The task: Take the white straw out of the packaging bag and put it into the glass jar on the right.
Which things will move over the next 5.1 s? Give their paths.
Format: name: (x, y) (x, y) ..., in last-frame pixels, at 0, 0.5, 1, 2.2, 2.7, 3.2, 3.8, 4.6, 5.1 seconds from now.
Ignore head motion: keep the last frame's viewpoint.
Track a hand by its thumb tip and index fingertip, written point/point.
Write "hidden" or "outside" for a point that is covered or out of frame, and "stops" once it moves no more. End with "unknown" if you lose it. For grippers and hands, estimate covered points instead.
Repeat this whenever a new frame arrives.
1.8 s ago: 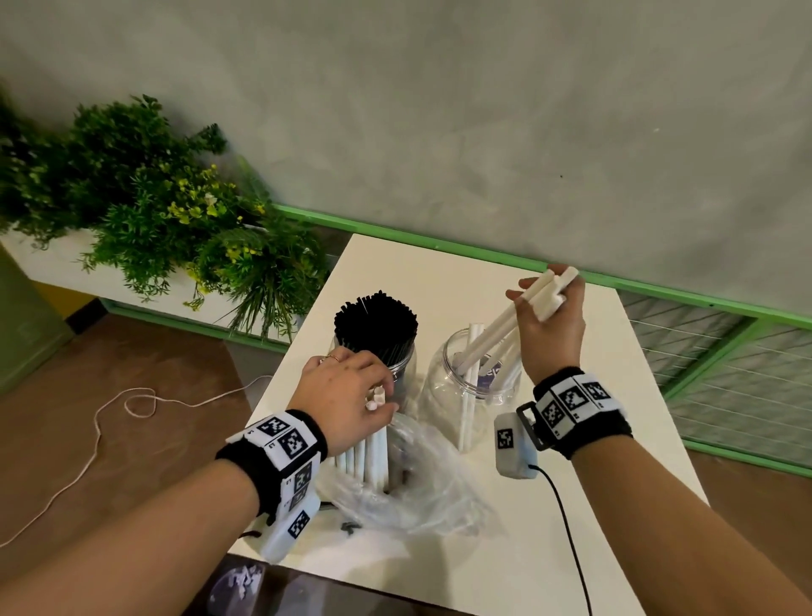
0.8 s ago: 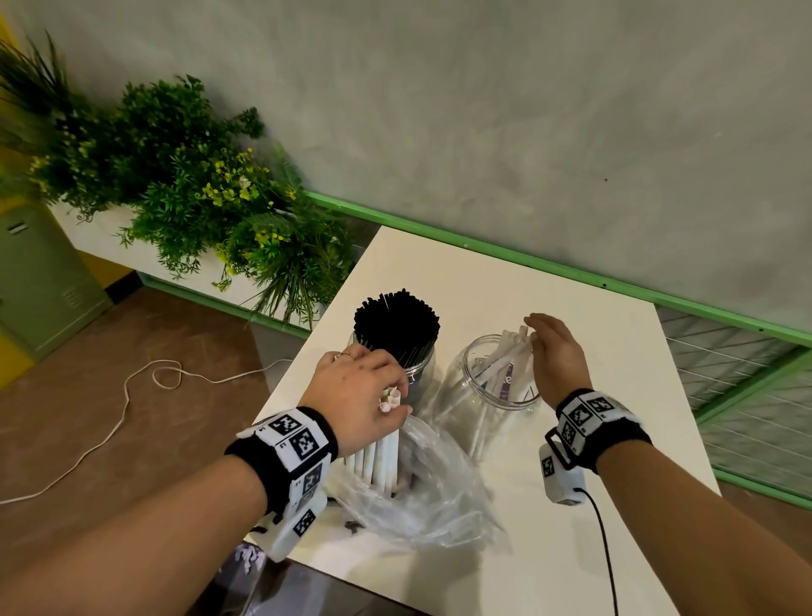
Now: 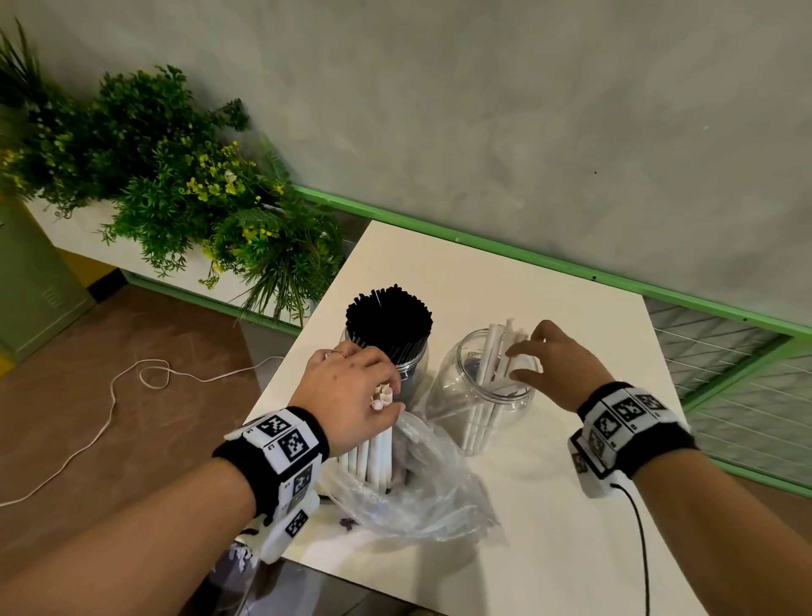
large bundle of white straws: (370, 445) (372, 446) (373, 442) (370, 440) (370, 441) (365, 434) (363, 445) (353, 439) (353, 439)
small bunch of white straws: hidden hidden hidden hidden hidden hidden (391, 438) (392, 429) (427, 411)
left hand: (402, 405)/(392, 397) (403, 406)/(393, 397) (403, 406)/(393, 397) (400, 403)/(390, 394) (401, 404)/(391, 397) (382, 423)/(381, 378) (381, 418)/(381, 382) (377, 413)/(377, 380) (378, 407)/(376, 388)
right hand: (513, 374)/(508, 355) (510, 325)/(495, 326) (472, 334)/(472, 320) (510, 325)/(506, 316) (519, 320)/(509, 311) (449, 385)/(463, 335) (373, 424)/(378, 402) (385, 408)/(396, 359) (444, 363)/(446, 337)

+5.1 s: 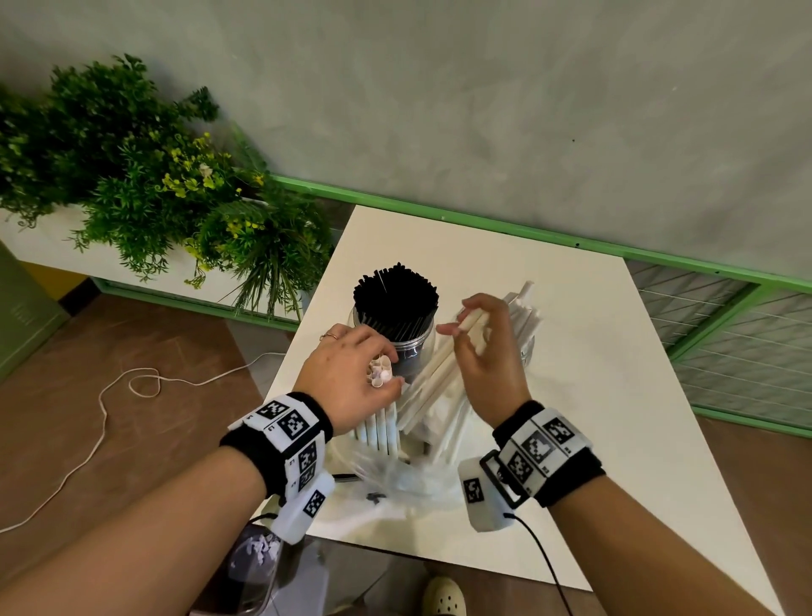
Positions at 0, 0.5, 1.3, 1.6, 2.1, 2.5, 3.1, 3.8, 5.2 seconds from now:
small bunch of white straws: (448, 378) (564, 277) (560, 283) (511, 314) (494, 322) (495, 322) (486, 328) (490, 329) (496, 342)
left hand: (400, 380)/(393, 363) (417, 379)/(407, 366) (415, 378)/(403, 366) (414, 378)/(403, 365) (412, 376)/(400, 364) (412, 375)/(400, 363) (409, 377)/(398, 364) (407, 376)/(396, 366) (413, 380)/(399, 355)
right hand: (459, 332)/(460, 306) (587, 230)/(617, 199) (571, 258)/(593, 228) (519, 280)/(533, 257) (507, 294)/(509, 271) (508, 287)/(510, 270) (476, 295)/(485, 283) (488, 284)/(490, 285) (497, 296)/(513, 265)

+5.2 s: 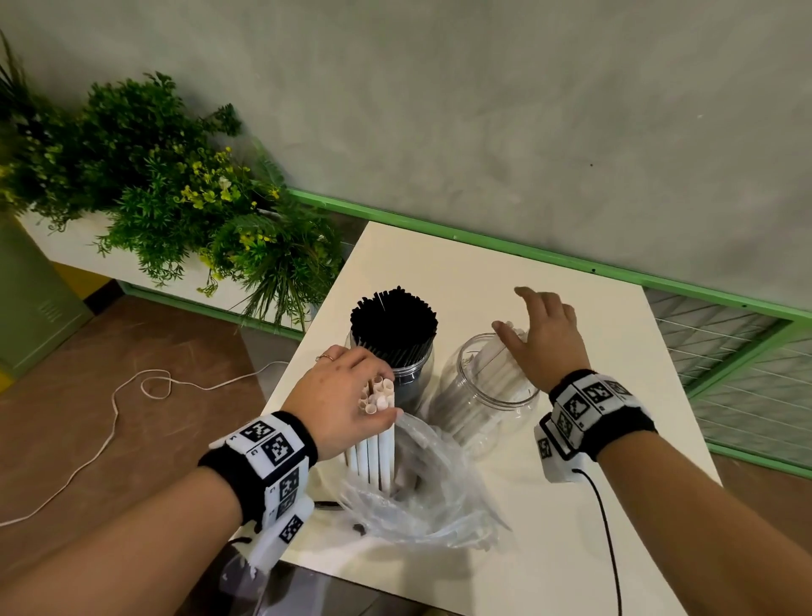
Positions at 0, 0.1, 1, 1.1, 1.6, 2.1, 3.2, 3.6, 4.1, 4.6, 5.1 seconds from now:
large bundle of white straws: (373, 445) (369, 439) (352, 448) (351, 448) (356, 445) stops
small bunch of white straws: hidden hidden (389, 437) (391, 437) (401, 441) (417, 447) (547, 314) (513, 344) (492, 365) (492, 371) (497, 375)
left hand: (401, 413)/(391, 383) (394, 424)/(389, 374) (367, 423)/(374, 390) (364, 419)/(369, 397) (372, 411)/(374, 394) (374, 409)/(378, 394) stops
right hand: (499, 325)/(517, 294) (479, 333)/(494, 300) (370, 433)/(366, 404) (371, 426)/(370, 409) (407, 399)/(404, 370) (426, 417)/(417, 399) (612, 289)/(625, 255) (563, 323)/(560, 290) (511, 323)/(513, 303) (518, 351)/(526, 318) (557, 345)/(555, 338)

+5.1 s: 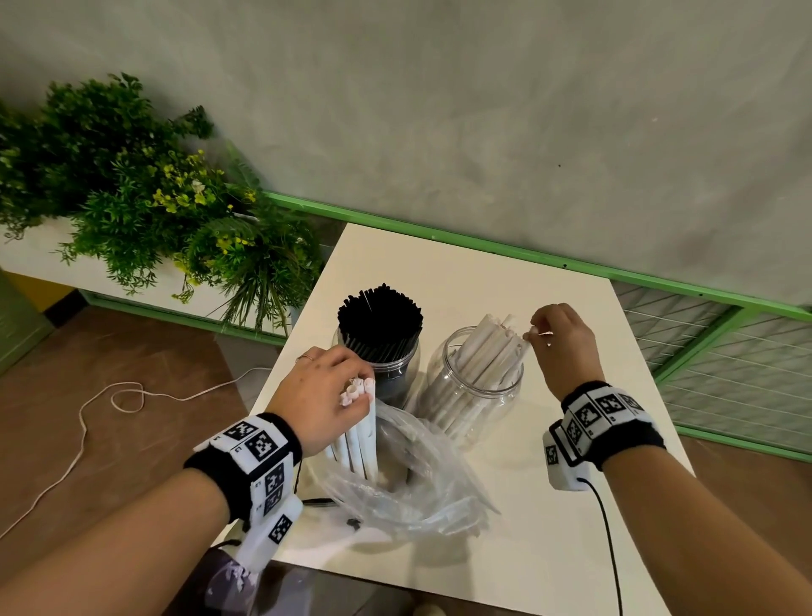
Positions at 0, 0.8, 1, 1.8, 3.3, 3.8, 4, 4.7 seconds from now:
large bundle of white straws: (357, 437) (356, 437) (355, 436) (355, 431) (356, 432) (357, 431) (356, 432) (339, 429)
left hand: (368, 397)/(371, 385) (369, 398)/(371, 385) (369, 397)/(371, 384) (368, 393)/(369, 383) (369, 393)/(370, 384) (369, 393)/(370, 383) (370, 394)/(372, 383) (352, 401)/(358, 372)
right hand: (536, 334)/(534, 328) (485, 334)/(485, 312) (485, 343)/(520, 294) (466, 320)/(469, 308) (485, 313)/(479, 307) (507, 309)/(497, 299) (458, 337)/(453, 310) (356, 415)/(361, 401)

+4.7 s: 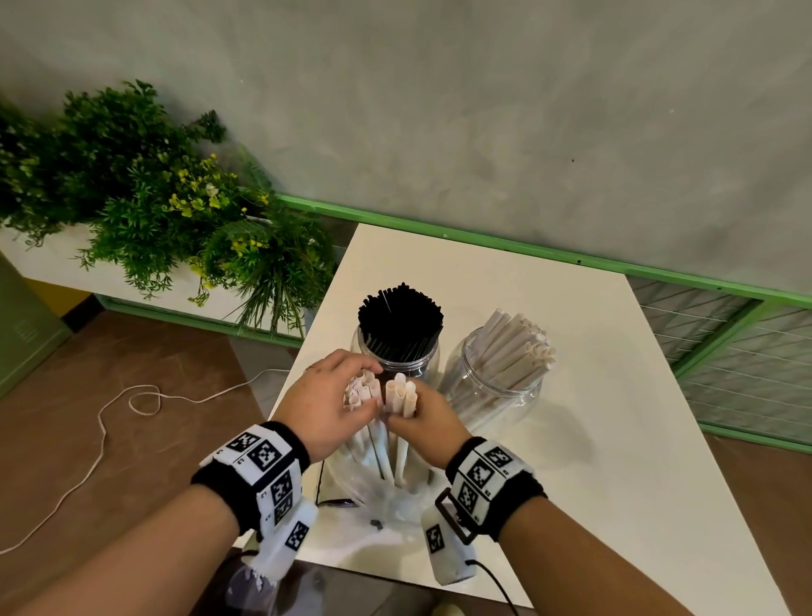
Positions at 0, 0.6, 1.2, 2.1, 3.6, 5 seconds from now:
small bunch of white straws: (401, 428) (428, 418) (407, 434) (479, 372) (491, 359) (492, 354)
left hand: (378, 401)/(382, 371) (381, 398)/(384, 379) (383, 403)/(384, 374) (389, 383)/(390, 373) (387, 379)/(387, 369) (383, 379)/(386, 369)
right hand: (381, 415)/(385, 400) (426, 389)/(442, 344) (394, 395)/(384, 360) (504, 309)/(504, 290) (497, 327)/(501, 313) (485, 354)/(519, 300)

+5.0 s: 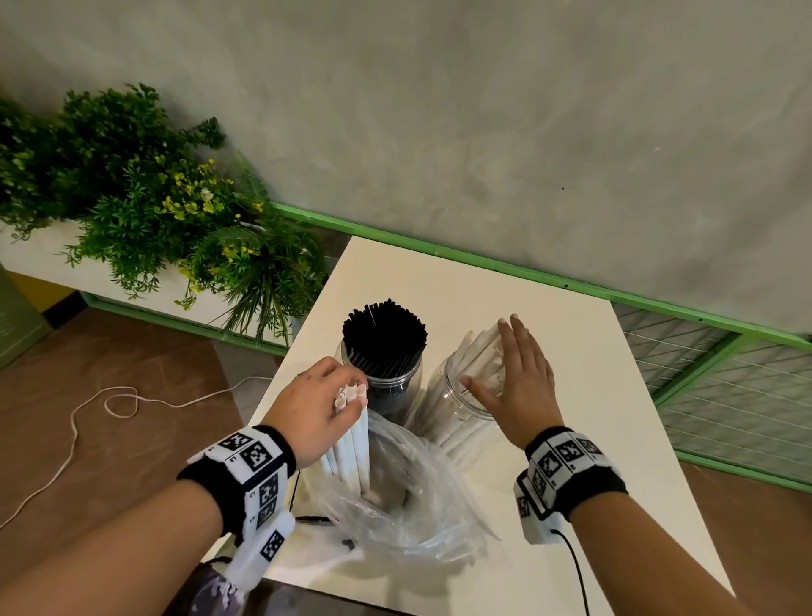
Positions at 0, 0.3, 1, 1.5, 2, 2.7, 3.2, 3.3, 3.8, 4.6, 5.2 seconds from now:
right hand: (466, 374)/(502, 323) (472, 352)/(487, 324) (469, 353)/(478, 317) (467, 344)/(471, 336) (474, 334)/(475, 323) (479, 350)/(474, 321) (443, 373)/(442, 328) (446, 346)/(456, 330) (487, 331)/(471, 315) (490, 318)/(490, 320) (391, 418)/(397, 369)

